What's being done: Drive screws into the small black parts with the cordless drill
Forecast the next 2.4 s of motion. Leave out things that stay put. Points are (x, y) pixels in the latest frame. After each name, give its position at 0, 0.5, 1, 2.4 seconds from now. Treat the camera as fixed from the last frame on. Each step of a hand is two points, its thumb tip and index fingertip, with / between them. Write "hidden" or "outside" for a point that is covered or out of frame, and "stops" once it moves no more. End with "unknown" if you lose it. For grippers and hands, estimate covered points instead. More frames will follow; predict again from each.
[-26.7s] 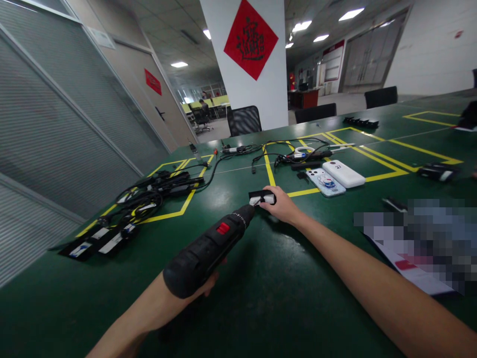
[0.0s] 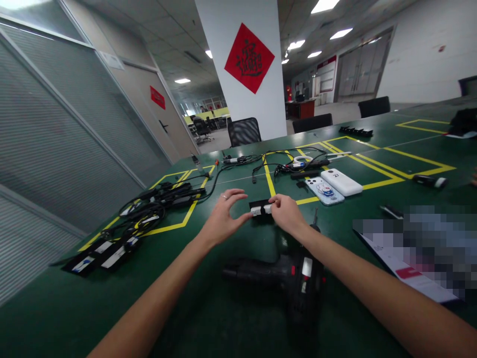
left hand: (253, 216)/(253, 200) (264, 214)/(265, 203) (265, 218)/(265, 206) (261, 210)/(260, 203)

